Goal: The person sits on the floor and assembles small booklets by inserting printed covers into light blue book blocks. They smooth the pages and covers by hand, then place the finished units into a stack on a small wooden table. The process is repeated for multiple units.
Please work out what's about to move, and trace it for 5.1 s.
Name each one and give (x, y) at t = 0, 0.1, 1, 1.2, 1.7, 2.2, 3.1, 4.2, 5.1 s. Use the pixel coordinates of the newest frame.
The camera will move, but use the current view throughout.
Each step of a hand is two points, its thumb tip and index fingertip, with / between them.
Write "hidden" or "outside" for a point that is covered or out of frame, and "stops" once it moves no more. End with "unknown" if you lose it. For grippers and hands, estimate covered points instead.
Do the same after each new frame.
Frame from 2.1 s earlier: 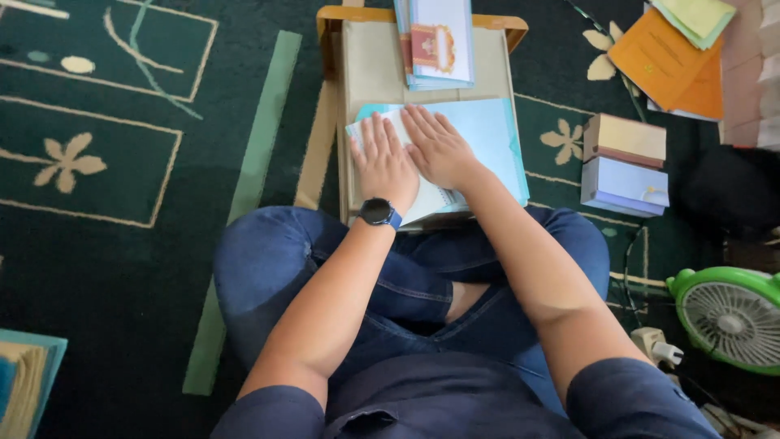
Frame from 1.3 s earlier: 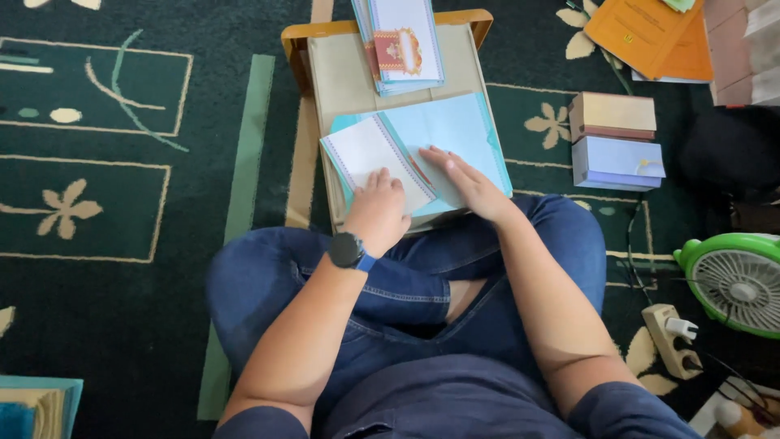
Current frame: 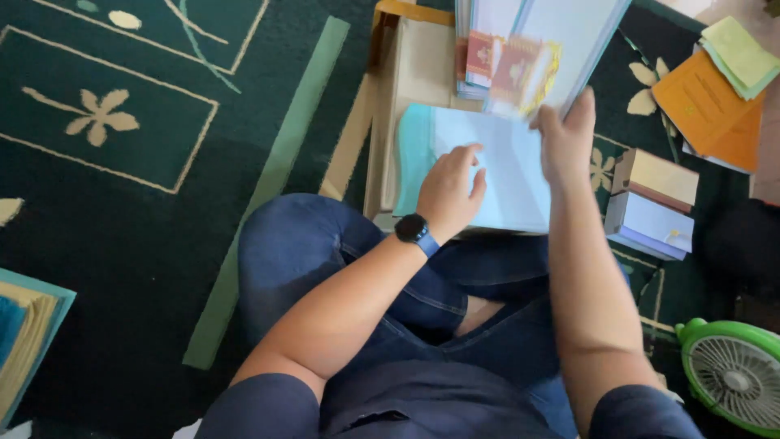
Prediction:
light blue folding card with red and gold emblem: (555, 51) (537, 30) (498, 51) stops
light blue folding card with red and gold emblem: (487, 168) (487, 168) (487, 168) (481, 161) (508, 157) (453, 161) (451, 164) (453, 162) (518, 132)
left hand: (481, 172)/(483, 149) (477, 185)/(484, 172) (493, 195)/(498, 165) (491, 197)/(494, 166) (499, 179)/(494, 168) (455, 161)/(456, 133) (463, 165)/(464, 135) (466, 165)/(464, 132) (475, 142)/(471, 139)
right hand: (545, 111)/(563, 92) (546, 72)/(557, 52) (544, 191)/(566, 179) (545, 187)/(557, 177) (566, 188)/(526, 153) (493, 202)/(480, 183) (481, 182)/(485, 148) (475, 200)/(494, 186) (528, 173)/(589, 130)

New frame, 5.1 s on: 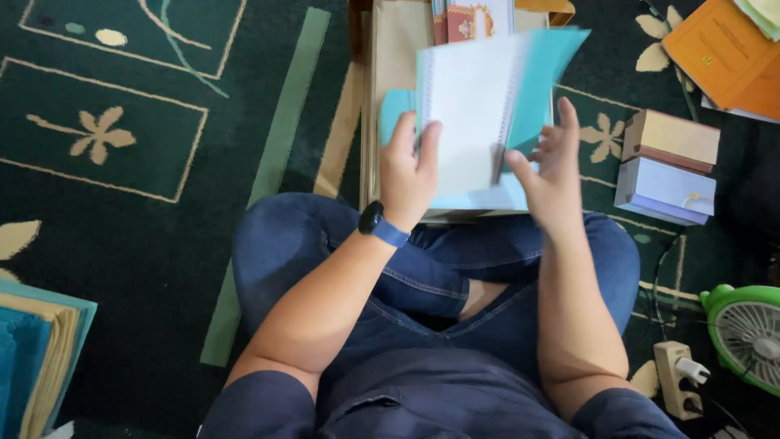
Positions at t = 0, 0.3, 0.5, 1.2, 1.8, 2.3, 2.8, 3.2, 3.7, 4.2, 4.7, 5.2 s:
light blue folding card with red and gold emblem: (481, 112) (446, 144) (442, 151) (435, 157) (443, 154) (427, 163) (429, 150) (428, 143) (439, 154) (440, 151) (440, 150) (427, 154)
left hand: (437, 127)/(435, 125) (448, 144)/(438, 91) (464, 150)/(461, 116) (448, 166)/(455, 135) (452, 156)/(455, 128) (437, 166)/(434, 137) (441, 166)/(442, 130) (433, 158)/(435, 148) (438, 175)/(466, 169) (441, 169)/(470, 173) (439, 174)/(455, 175) (440, 167)/(442, 136)
right hand: (507, 154)/(569, 101) (485, 177)/(489, 147) (482, 181)/(483, 147) (472, 159)/(459, 118) (477, 181)/(468, 149) (464, 197)/(462, 164) (456, 140)/(449, 105) (460, 178)/(459, 142) (495, 165)/(488, 147) (506, 159)/(502, 138) (494, 164)/(480, 157) (458, 165)/(448, 135)

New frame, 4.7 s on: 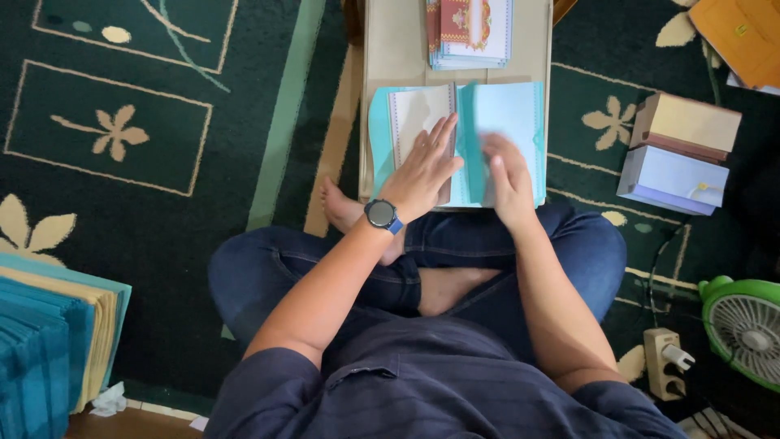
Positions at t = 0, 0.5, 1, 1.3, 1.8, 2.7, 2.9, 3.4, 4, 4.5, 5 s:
light blue folding card with red and gold emblem: (433, 144) (420, 146) (416, 151) (425, 147) (431, 123) outside outside (470, 3) stops
light blue folding card with red and gold emblem: (505, 119) (505, 119) (505, 119) (505, 119) (505, 119) (505, 119) (505, 119) (505, 119) (456, 152) (428, 154) (416, 150)
left hand: (435, 165)/(451, 168) (437, 158)/(440, 124) (435, 157)/(432, 123) (440, 157)/(437, 124) (442, 177)/(452, 164) (455, 180)/(443, 145) (453, 185)/(448, 140) (454, 180)/(456, 140) (461, 179)/(474, 147) (413, 130)/(390, 98) (435, 147)/(439, 127)
right hand: (493, 158)/(480, 147) (456, 156)/(445, 123) (451, 193)/(449, 154) (446, 135)/(447, 98) (529, 132)/(517, 134) (523, 49)/(542, 24) (498, 31)/outside (505, 44)/(545, 13) (514, 193)/(543, 164) (456, 213)/(462, 179) (459, 172)/(452, 137)

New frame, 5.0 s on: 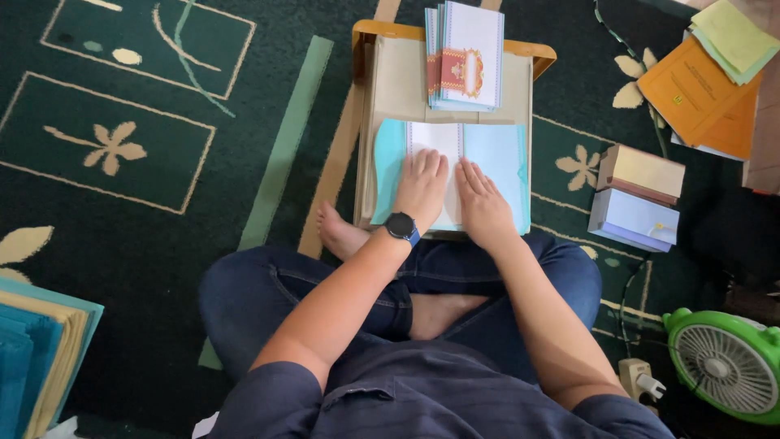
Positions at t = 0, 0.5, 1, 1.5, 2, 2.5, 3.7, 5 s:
light blue folding card with red and gold emblem: (427, 174) (434, 169) (441, 173) (435, 175) (456, 177) (465, 190) (468, 180) (419, 182)
left hand: (440, 175)/(444, 157) (442, 179)/(436, 151) (442, 179)/(436, 147) (438, 177)/(436, 148) (434, 178)/(436, 150) (429, 216)/(463, 175) (437, 157)/(434, 121) (450, 174)/(440, 139)
right hand: (462, 198)/(456, 167) (450, 160)/(459, 129) (452, 160)/(461, 129) (455, 181)/(464, 152) (471, 192)/(464, 164) (513, 187)/(507, 163) (462, 202)/(459, 179) (469, 164)/(455, 133)

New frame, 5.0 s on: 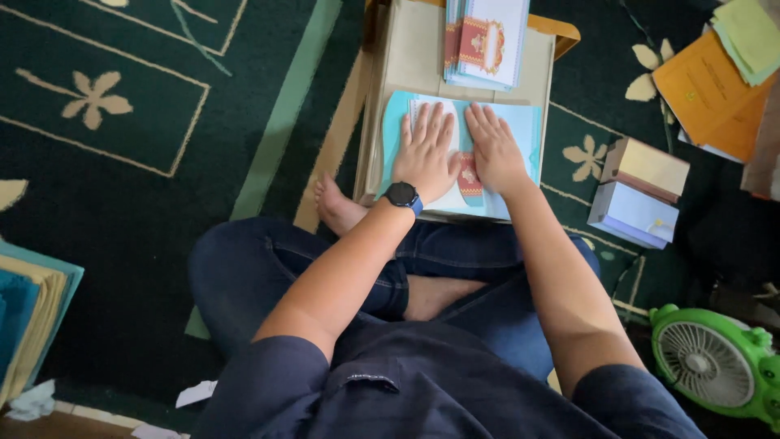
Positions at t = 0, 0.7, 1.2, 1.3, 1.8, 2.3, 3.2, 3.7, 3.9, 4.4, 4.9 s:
light blue folding card with red and gold emblem: (441, 154) (447, 150) (450, 150) (450, 150) (436, 153) (437, 153) (447, 126) (488, 120) (517, 102) (525, 13) (489, 28)
left hand: (458, 154)/(450, 115) (454, 155)/(453, 155) (452, 161)/(473, 155) (452, 161)/(474, 154) (456, 158)/(452, 120) (452, 155)/(452, 118) (465, 192)/(458, 136) (475, 142)/(472, 170) (490, 169)/(483, 191) (465, 170)/(465, 137) (465, 176)/(470, 139)
right hand: (479, 145)/(467, 110) (494, 192)/(482, 168) (512, 167)/(502, 155) (506, 170)/(500, 158) (471, 173)/(464, 147) (459, 153)/(461, 117) (474, 150)/(477, 147) (514, 170)/(498, 162) (502, 164)/(512, 144) (531, 50)/(549, 38) (514, 123)/(552, 102)

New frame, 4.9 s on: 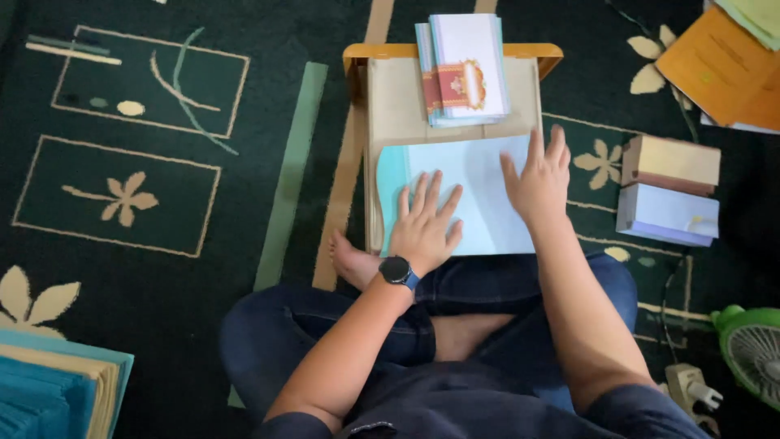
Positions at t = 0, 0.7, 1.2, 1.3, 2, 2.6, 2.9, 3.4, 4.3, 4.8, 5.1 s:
light blue folding card with red and gold emblem: (463, 199) (490, 230) (450, 241) (448, 242) (431, 228) (405, 216) (405, 221) (402, 218) (409, 207) (404, 231) (436, 260)
left hand: (459, 223)/(458, 186) (464, 214)/(461, 203) (448, 199)/(449, 188) (447, 201)/(451, 191) (422, 209)/(423, 159) (437, 202)/(433, 172) (437, 201)/(430, 170) (431, 201)/(426, 170) (449, 188)/(442, 164) (425, 228)/(441, 175) (433, 191)/(411, 197)
right hand: (502, 158)/(537, 130) (531, 238)/(512, 216) (495, 259)/(468, 224) (494, 259)/(469, 223) (467, 241)/(473, 211) (448, 180)/(450, 148) (455, 215)/(458, 180) (445, 187)/(451, 154) (463, 204)/(488, 174) (485, 205)/(512, 179) (505, 204)/(493, 182)

